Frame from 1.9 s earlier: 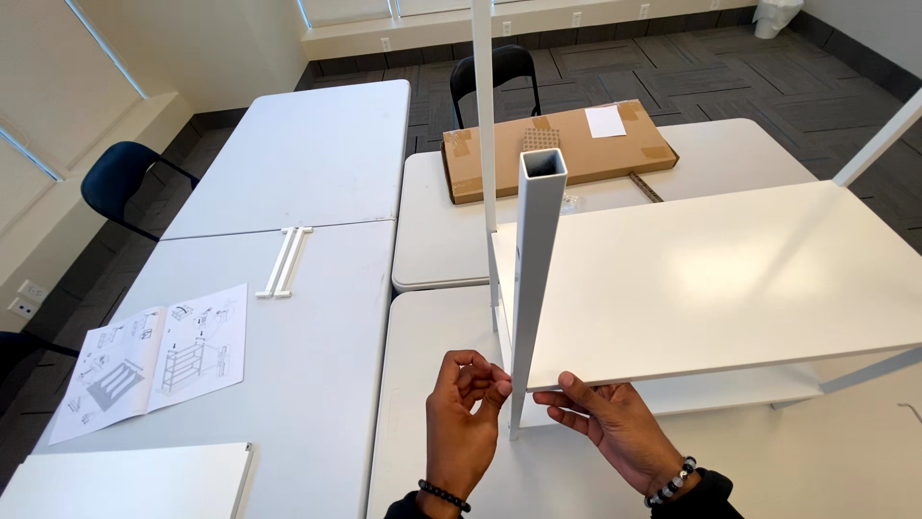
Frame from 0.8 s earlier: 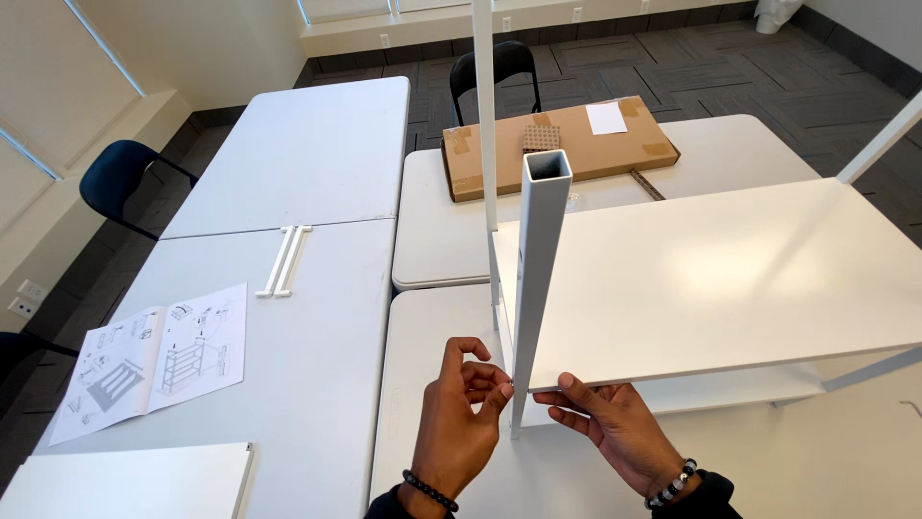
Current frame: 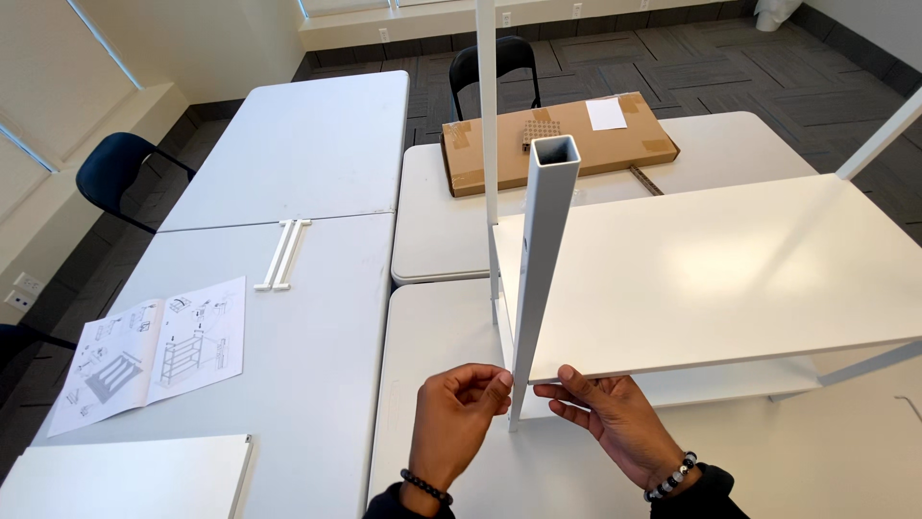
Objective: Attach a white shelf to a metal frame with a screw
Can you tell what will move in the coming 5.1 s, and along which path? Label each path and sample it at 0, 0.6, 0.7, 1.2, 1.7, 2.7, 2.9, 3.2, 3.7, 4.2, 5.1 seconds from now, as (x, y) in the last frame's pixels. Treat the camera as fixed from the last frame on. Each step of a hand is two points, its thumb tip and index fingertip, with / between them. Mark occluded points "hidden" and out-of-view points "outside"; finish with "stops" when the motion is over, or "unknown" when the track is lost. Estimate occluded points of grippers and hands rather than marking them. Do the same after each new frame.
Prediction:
left hand: (511, 375)/(511, 381) (509, 383)/(516, 372) (507, 385)/(513, 370) (509, 376)/(514, 382) (509, 384)/(511, 377) (512, 374)/(509, 382) (508, 382)/(510, 384) (504, 378)/(511, 373) (510, 376)/(510, 385) (509, 378)/(511, 382) (515, 401)/(517, 401)

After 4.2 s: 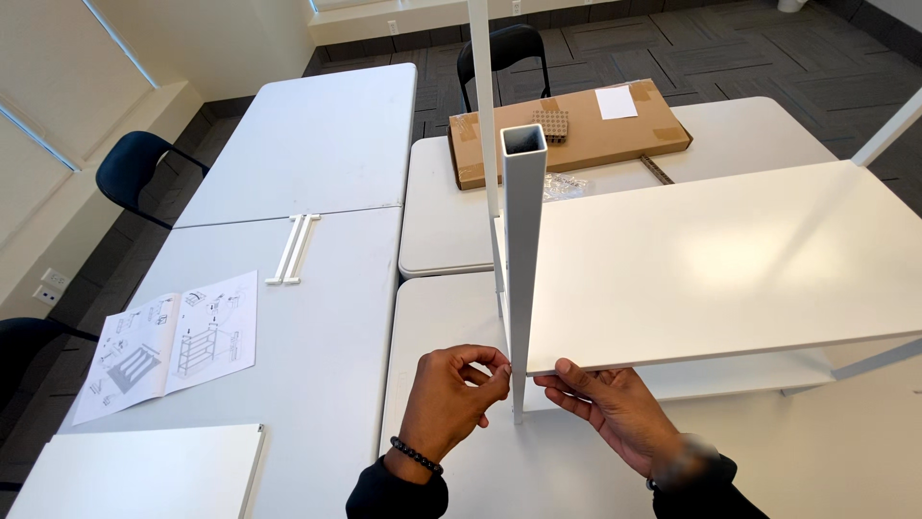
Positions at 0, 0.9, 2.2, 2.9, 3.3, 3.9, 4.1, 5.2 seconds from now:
small silver screw: hidden hidden hidden (880, 305) (878, 302) outside outside outside
left hand: (508, 370)/(510, 374) (514, 393)/(516, 393) outside (839, 435)/(833, 416) (855, 440)/(829, 419) (901, 366)/(889, 364) outside outside
right hand: (560, 362)/(543, 381) (563, 358)/(545, 378) outside (886, 344)/(870, 321) (869, 333)/(862, 311) outside outside outside

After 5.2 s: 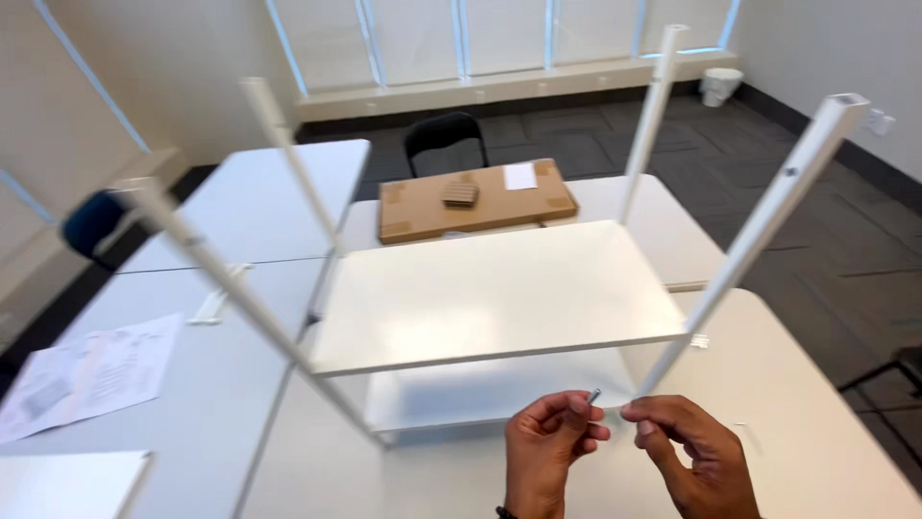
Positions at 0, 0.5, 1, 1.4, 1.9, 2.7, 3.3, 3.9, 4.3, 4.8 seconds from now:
small silver screw: (594, 396) (279, 402) (223, 361) (270, 323) (311, 289) (332, 281) (322, 275) (330, 277) stops
left hand: (586, 395)/(590, 396) (256, 407)/(286, 399) (195, 364)/(232, 360) (261, 319)/(273, 321) (301, 285)/(312, 286) (332, 284)/(333, 280) (322, 277)/(324, 276) (324, 283)/(327, 280) stops
right hand: (644, 421)/(626, 412) (338, 375)/(328, 357) (321, 341)/(288, 337) (359, 279)/(344, 286) (370, 274)/(372, 275) (365, 274)/(366, 288) stops

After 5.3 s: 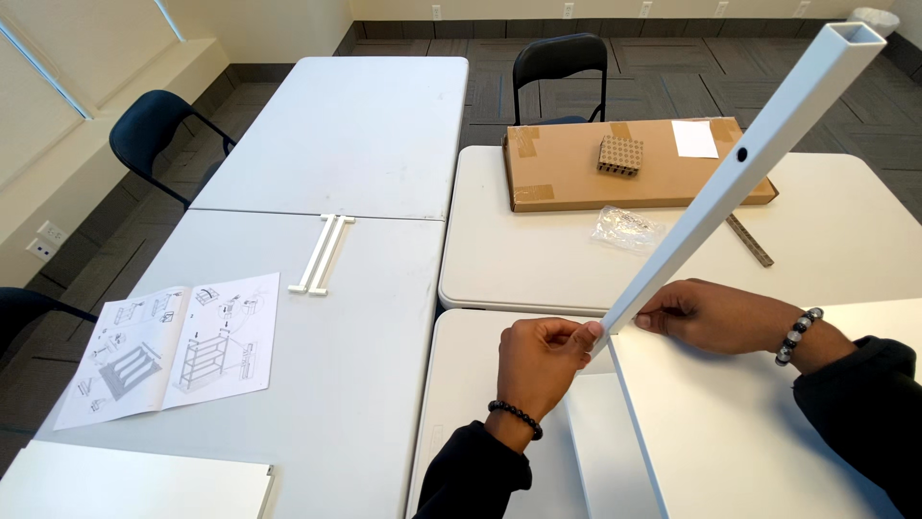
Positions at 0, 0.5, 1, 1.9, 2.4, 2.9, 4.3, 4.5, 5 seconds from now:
left hand: (601, 322)/(593, 340) (595, 323)/(594, 337) (596, 330)/(595, 331) (597, 331)/(596, 335) (599, 330)/(598, 327) (597, 333)/(598, 322) stops

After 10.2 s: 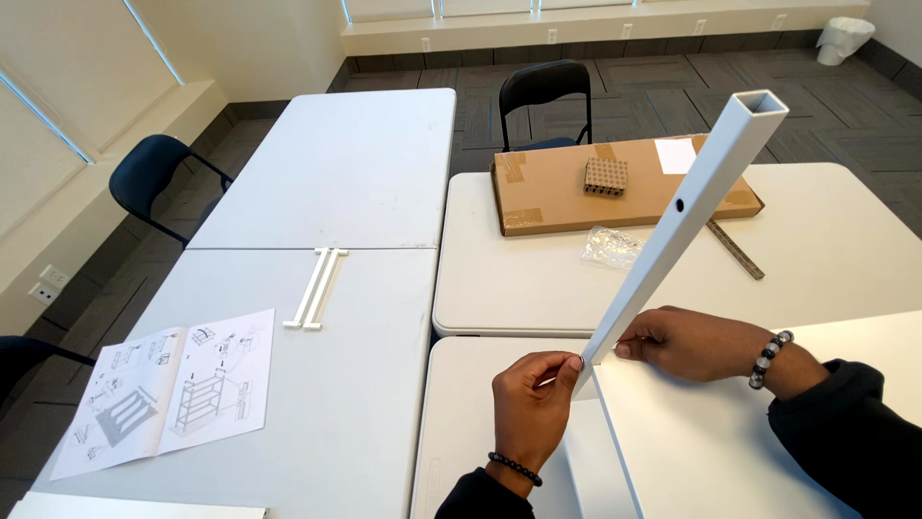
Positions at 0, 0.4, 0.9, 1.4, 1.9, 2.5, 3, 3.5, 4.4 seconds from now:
small silver screw: (582, 359) (583, 360) (582, 361) (583, 360) (582, 359) (581, 359) (585, 355) (588, 340) (590, 361)
left hand: (580, 362)/(579, 358) (580, 369)/(583, 359) (581, 368)/(579, 363) (582, 373)/(583, 362) (579, 366)/(580, 359) (576, 371)/(579, 365) (572, 360)/(581, 352) (588, 352)/(597, 324) (632, 439)/(629, 377)
right hand: (618, 348)/(611, 359) (619, 348)/(615, 359) (617, 347)/(616, 359) (618, 348)/(610, 356) (616, 348)/(605, 356) (616, 348)/(605, 356) (616, 346)/(603, 353) (619, 328)/(606, 330) (668, 458)/(647, 439)

